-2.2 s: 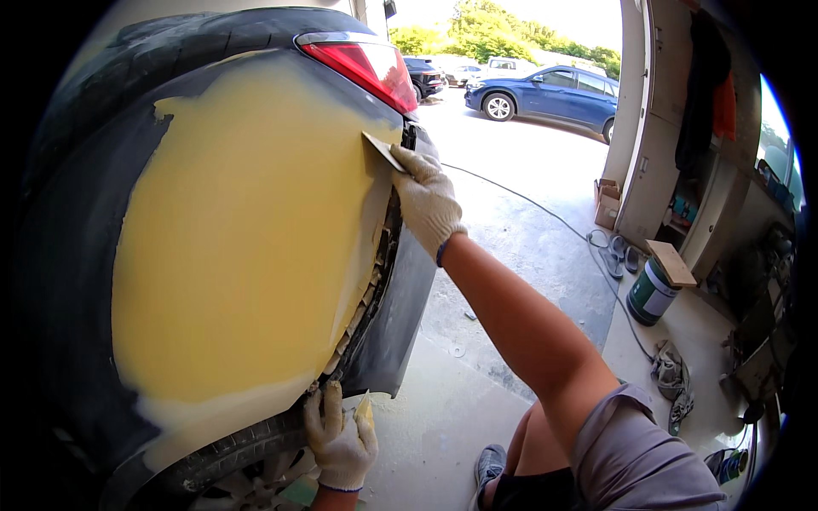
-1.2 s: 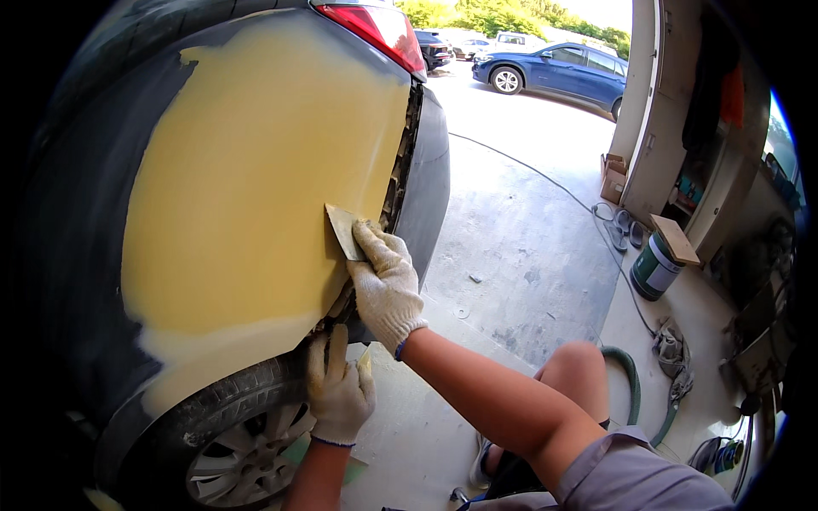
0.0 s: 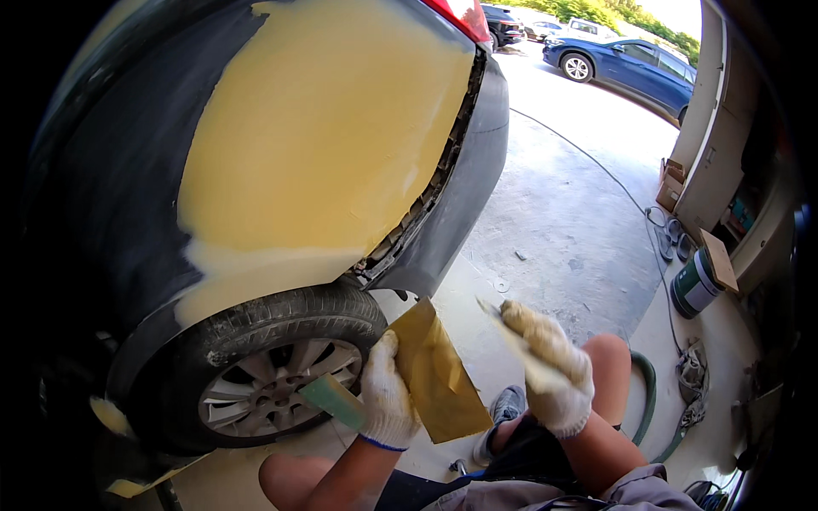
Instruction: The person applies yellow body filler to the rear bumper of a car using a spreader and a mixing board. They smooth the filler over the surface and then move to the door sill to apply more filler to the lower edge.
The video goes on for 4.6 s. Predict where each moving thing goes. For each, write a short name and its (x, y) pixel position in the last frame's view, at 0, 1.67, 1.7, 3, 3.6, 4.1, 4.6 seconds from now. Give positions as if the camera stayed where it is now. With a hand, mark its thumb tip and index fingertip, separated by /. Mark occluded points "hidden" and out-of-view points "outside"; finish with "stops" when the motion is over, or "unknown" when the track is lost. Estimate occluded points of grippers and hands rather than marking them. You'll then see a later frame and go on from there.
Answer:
small metal filler spreader: (521, 345) (502, 327) (492, 345) (470, 54) (462, 93) (407, 189) (342, 266)
mixing board with yellow filler: (437, 373) (402, 372) (400, 367) (380, 332) stops
loose dark gray rear bumper: (463, 198) (442, 237) (438, 233) (449, 197) (448, 201) (457, 174) (457, 196)
left hand: (394, 337)/(420, 321) (382, 332)/(393, 329) (382, 332)/(395, 329) (376, 329)/(365, 340) (374, 328)/(364, 337) (376, 320)/(368, 293) (381, 326)/(372, 305)
right hand: (520, 377)/(521, 340) (499, 337)/(490, 302) (492, 366)/(482, 333) (478, 66)/(475, 56) (470, 113)/(466, 92) (415, 220)/(416, 188) (359, 304)/(352, 258)

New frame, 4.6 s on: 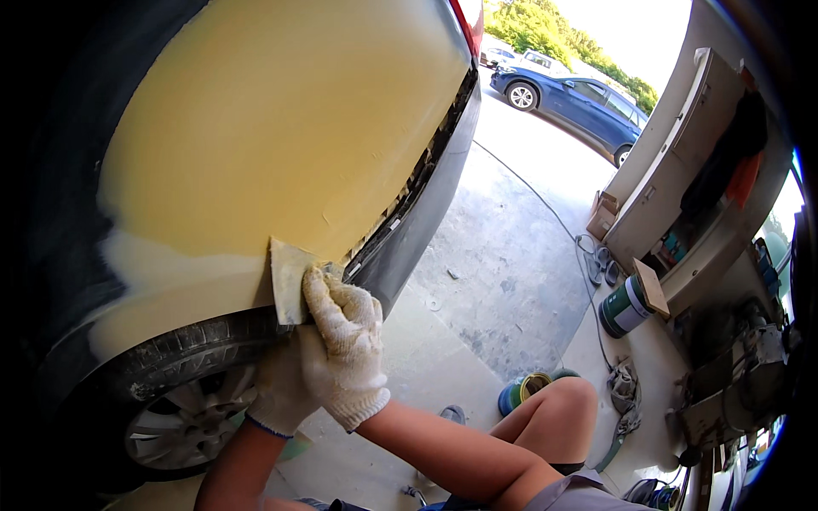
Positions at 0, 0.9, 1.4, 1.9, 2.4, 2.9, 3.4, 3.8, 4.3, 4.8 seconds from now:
small metal filler spreader: (297, 281) (476, 208) (488, 93) (486, 90) (469, 109) (465, 123) (448, 154) (445, 181) (409, 224) (380, 256)
left hand: (329, 350)/(318, 326) (319, 350)/(307, 358) (314, 353)/(299, 364) (314, 355)/(300, 368) (314, 354)/(298, 369) (313, 353)/(298, 365) (316, 353)/(301, 366) (321, 350)/(306, 361) stops
right hand: (314, 328)/(312, 272) (485, 217)/(473, 207) (511, 110)/(501, 100) (506, 108)/(502, 99) (477, 108)/(469, 106) (471, 112)/(461, 106) (458, 147)/(446, 129) (454, 174)/(440, 150) (422, 216)/(407, 197) (393, 267)/(382, 241)

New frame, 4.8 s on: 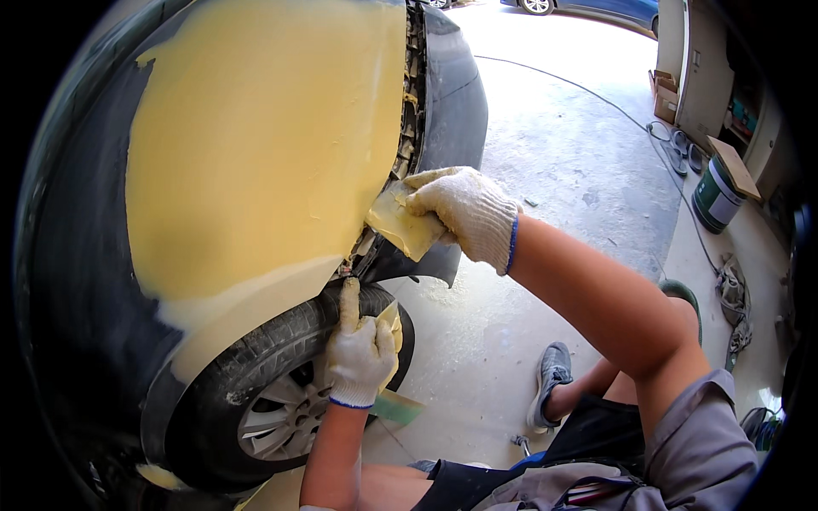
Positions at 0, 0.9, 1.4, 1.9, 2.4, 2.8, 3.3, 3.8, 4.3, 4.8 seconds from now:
small metal filler spreader: (405, 221) (363, 308) (455, 305) (457, 268) (415, 260) (430, 229) (426, 385) (452, 352) (453, 387) (486, 355)
mixing board with yellow filler: (390, 330) (387, 366) (393, 344) (414, 352) (435, 356) (449, 403) (443, 386) (440, 395) (445, 415) (386, 402)
left hand: (382, 320)/(373, 335) (390, 328)/(368, 295) (375, 326)/(374, 318) (393, 342)/(390, 349) (419, 339)/(413, 346) (420, 390)/(422, 384) (398, 365)/(425, 346) (391, 374)/(413, 351) (387, 393)/(405, 379) (336, 404)/(352, 378)
right hand: (421, 227)/(404, 206) (375, 296)/(369, 270) (485, 295)/(457, 272) (482, 252)/(460, 231) (422, 241)/(406, 230) (436, 205)/(412, 184) (467, 376)/(447, 385) (486, 351)/(477, 363) (452, 388)/(436, 383) (493, 356)/(481, 342)

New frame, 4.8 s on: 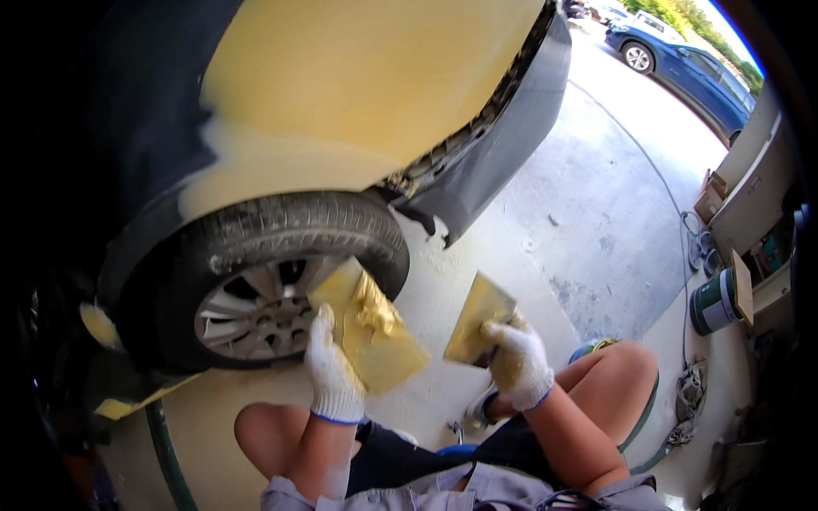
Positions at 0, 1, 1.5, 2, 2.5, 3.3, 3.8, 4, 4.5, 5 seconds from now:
small metal filler spreader: (481, 322) (380, 319) (330, 264) (337, 190) (312, 176) (326, 191) (359, 178) (346, 191) (328, 195) (263, 316)
mixing board with yellow filler: (369, 327) (225, 349) (248, 372) (257, 338) (256, 349) (260, 354) (260, 353) (264, 353) (264, 356) (256, 338)
left hand: (321, 309)/(345, 291) (170, 345)/(186, 306) (214, 356)/(229, 333) (230, 317)/(251, 302) (228, 327)/(249, 310) (231, 335)/(253, 320) (236, 334)/(251, 322) (236, 332)/(258, 318) (233, 334)/(254, 321) (253, 294)/(276, 302)
right hand: (488, 325)/(480, 308) (383, 325)/(375, 298) (355, 293)/(325, 249) (327, 228)/(314, 183) (307, 216)/(292, 162) (312, 238)/(302, 182) (348, 214)/(337, 171) (337, 223)/(327, 183) (314, 216)/(312, 182) (268, 386)/(239, 365)

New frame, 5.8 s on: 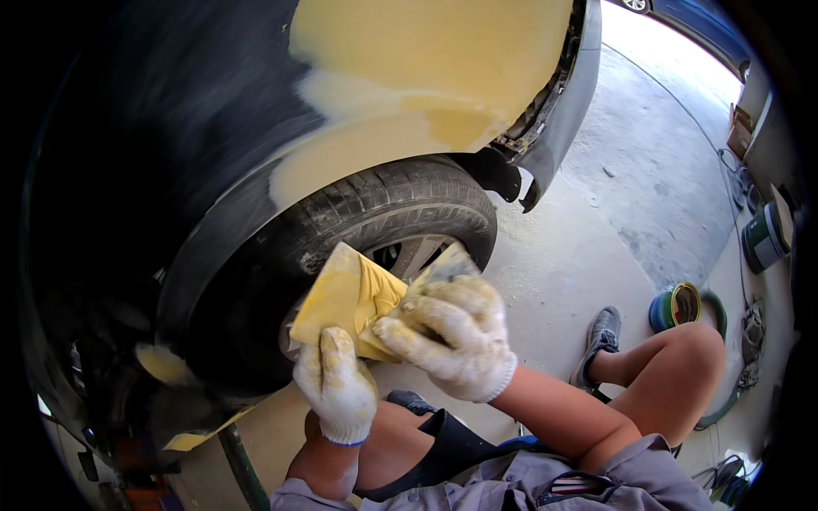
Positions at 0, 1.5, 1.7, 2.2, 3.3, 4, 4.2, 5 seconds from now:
small metal filler spreader: (422, 296) (495, 160) (490, 153) (480, 167) (441, 189) (438, 146) (434, 177) (381, 160)
mixing board with yellow filler: (350, 304) (664, 259) (656, 269) (658, 277) (652, 279) (652, 280) (656, 279) (651, 265)
loose dark gray rear bumper: (570, 109) (597, 90) (596, 95) (598, 103) (593, 96) (588, 95) (593, 92) (583, 91)
left hand: (325, 331)/(324, 294) (658, 219)/(653, 233) (644, 234)/(644, 236) (644, 245)/(647, 242) (644, 241)/(645, 247) (650, 229)/(654, 242) (655, 227)/(657, 242) (644, 201)/(648, 226)
right hand: (413, 348)/(388, 336) (489, 190)/(482, 150) (466, 179)/(468, 149) (473, 183)/(477, 152) (441, 206)/(436, 177) (428, 182)/(409, 134) (422, 208)/(405, 169) (371, 203)/(343, 169)

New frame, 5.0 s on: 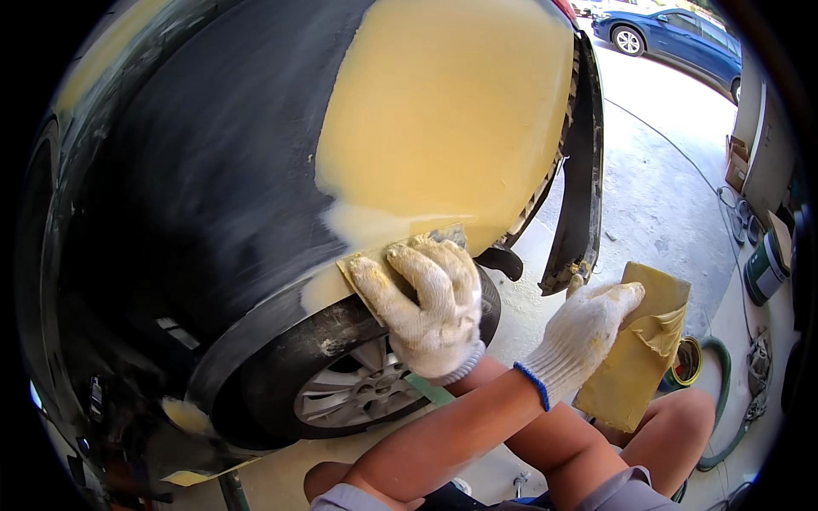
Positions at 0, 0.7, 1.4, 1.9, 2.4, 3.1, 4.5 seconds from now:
small metal filler spreader: (396, 268) (335, 284) (514, 271) (432, 256) (261, 356) (500, 315) (446, 264)
mixing board with yellow filler: (635, 346) (635, 337) (636, 336) (640, 342) (634, 335) (617, 320) (357, 436)
loose dark gray rear bumper: (583, 172) (573, 171) (595, 172) (602, 177) (595, 170) (622, 159) (541, 152)
left hand: (630, 290)/(635, 309) (635, 278)/(632, 297) (637, 280)/(637, 301) (643, 287)/(633, 304) (636, 286)/(620, 293) (608, 265)/(613, 279) (320, 401)/(339, 415)
right hand: (387, 303)/(364, 279) (331, 324)/(300, 305) (513, 290)/(522, 256) (425, 297)/(438, 231) (275, 370)/(248, 341) (488, 327)/(488, 296) (475, 300)/(437, 243)

